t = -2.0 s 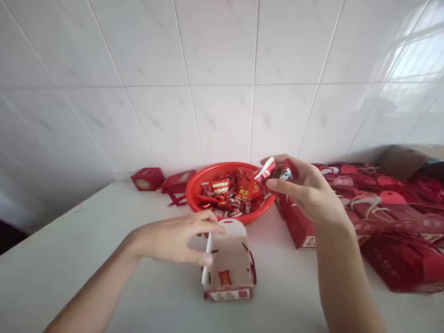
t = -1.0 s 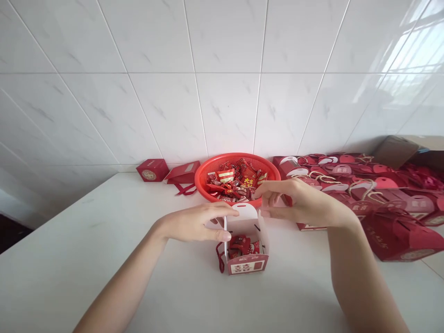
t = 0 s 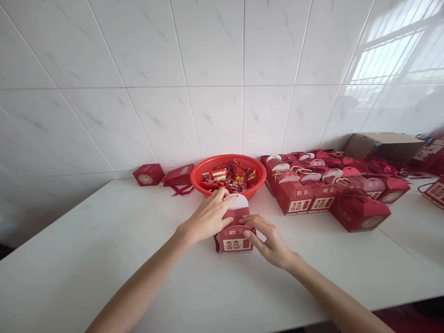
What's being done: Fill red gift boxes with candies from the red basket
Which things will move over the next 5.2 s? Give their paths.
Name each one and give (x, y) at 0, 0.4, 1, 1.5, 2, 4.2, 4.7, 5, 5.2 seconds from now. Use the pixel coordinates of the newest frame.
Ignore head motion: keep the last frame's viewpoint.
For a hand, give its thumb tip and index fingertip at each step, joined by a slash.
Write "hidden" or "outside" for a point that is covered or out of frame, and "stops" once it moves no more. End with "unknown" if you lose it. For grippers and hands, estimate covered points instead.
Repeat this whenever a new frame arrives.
red gift box with cord handles and cream label: (234, 231) (242, 234) (243, 232) (244, 228) (268, 214) hidden hidden hidden hidden
dark red gift box with round gold emblem: (148, 175) (148, 175) (148, 175) (148, 175) (148, 175) hidden (149, 179) (145, 151) (194, 152)
left hand: (230, 217)/(240, 200) (248, 217)/(242, 223) (243, 227)/(244, 213) (244, 224)/(240, 210) (290, 185)/(277, 163) unknown
right hand: (244, 233)/(241, 234) (251, 219)/(253, 209) (252, 219)/(261, 227) (262, 198)/(263, 203) (260, 192)/(275, 194) (261, 254)/(251, 257) (233, 228)/(225, 213) (239, 234)/(232, 220) (262, 219)/(257, 210)

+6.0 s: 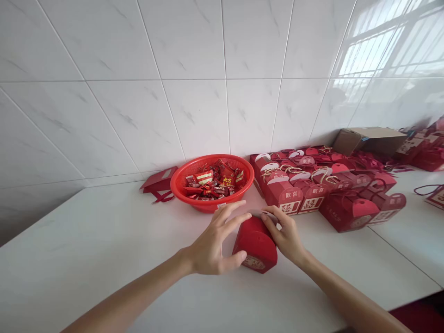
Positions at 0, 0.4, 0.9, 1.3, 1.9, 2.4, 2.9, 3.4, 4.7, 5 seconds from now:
dark red gift box with round gold emblem: (255, 244) (250, 241) (246, 239) (243, 235) (241, 232) (239, 229) (233, 233) (224, 233) (225, 224) (225, 224)
left hand: (242, 253)/(253, 220) (234, 248)/(249, 263) (233, 251)/(242, 264) (245, 265)/(244, 252) (246, 265)/(254, 206) (231, 226)/(232, 217) (213, 243)/(229, 214) (216, 243)/(215, 217) (208, 167)/(209, 168) (216, 171)/(217, 171)
right hand: (263, 214)/(260, 217) (260, 207)/(255, 212) (254, 206)/(249, 211) (245, 217)/(239, 205) (238, 240)/(233, 204) (253, 218)/(241, 206) (260, 217)/(250, 210) (247, 208)/(240, 206) unknown

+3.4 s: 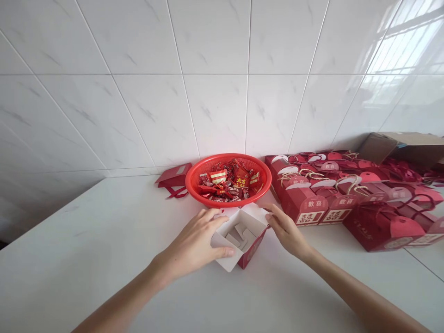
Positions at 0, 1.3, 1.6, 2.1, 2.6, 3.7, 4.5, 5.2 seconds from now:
left hand: (234, 250)/(231, 220) (224, 165)/(224, 166) (231, 170)/(232, 171) (241, 189)/(238, 177) (241, 185)/(239, 177) unknown

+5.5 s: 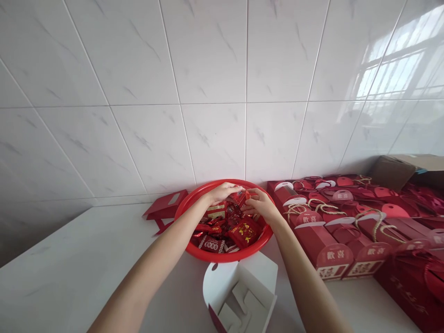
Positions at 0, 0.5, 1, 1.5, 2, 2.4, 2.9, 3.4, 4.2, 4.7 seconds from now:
handful of red wrapped candies: (248, 196) (249, 197) (253, 201) (255, 198) (244, 189) (246, 192) (254, 193) (264, 195) stops
left hand: (247, 190)/(247, 195) (249, 191)/(246, 196) (247, 211)/(245, 208) (245, 205)/(249, 199) (240, 190)/(242, 178) (243, 192)/(245, 179) (249, 192)/(253, 183) (242, 218)/(250, 216) (241, 197)/(240, 196) (244, 212)/(253, 213)
right hand: (243, 201)/(245, 193) (241, 199)/(248, 198) (249, 192)/(253, 193) (260, 189)/(253, 186) (251, 194)/(251, 189) (251, 194)/(252, 188) (257, 186)/(258, 186) (262, 182)/(265, 186) (263, 184)/(262, 182) (262, 184)/(262, 183)

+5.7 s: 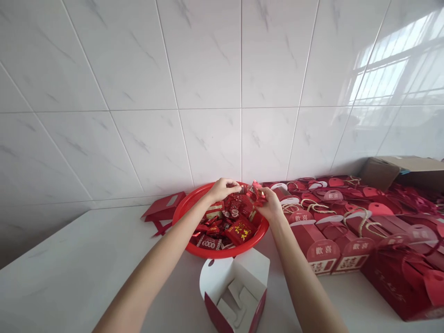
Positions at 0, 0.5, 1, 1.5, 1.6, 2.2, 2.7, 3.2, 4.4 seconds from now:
dark red gift box with round gold emblem: (235, 295) (235, 295) (241, 302) (239, 310) (239, 312) (240, 310) (239, 310) (241, 308) (255, 314)
handful of red wrapped candies: (257, 193) (252, 198) (236, 244) (234, 258) (234, 263) (233, 259) (234, 315) (234, 315) hidden
dark red wrapped candy: (234, 186) (221, 210) outside outside outside outside outside outside hidden
left hand: (242, 188)/(240, 191) (240, 211)/(232, 198) (217, 303)/(212, 287) (210, 332)/(215, 275) (209, 332)/(217, 275) (207, 332)/(217, 282) outside/(218, 278) outside/(219, 282) outside/(251, 306)
right hand: (255, 187)/(259, 187) (251, 199)/(251, 199) (237, 254)/(231, 264) (231, 274)/(222, 288) (227, 279)/(219, 291) (217, 280)/(220, 284) (229, 288)/(211, 288) (265, 309)/(256, 274) (261, 301)/(255, 284)

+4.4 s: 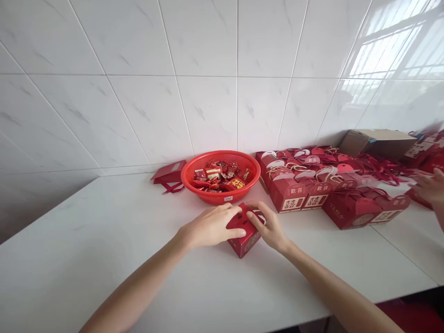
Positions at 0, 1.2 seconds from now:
dark red gift box with round gold emblem: (244, 231) (247, 220)
left hand: (245, 230)/(241, 219) (234, 209)/(236, 195)
right hand: (248, 212)/(244, 207) (238, 228)/(244, 207)

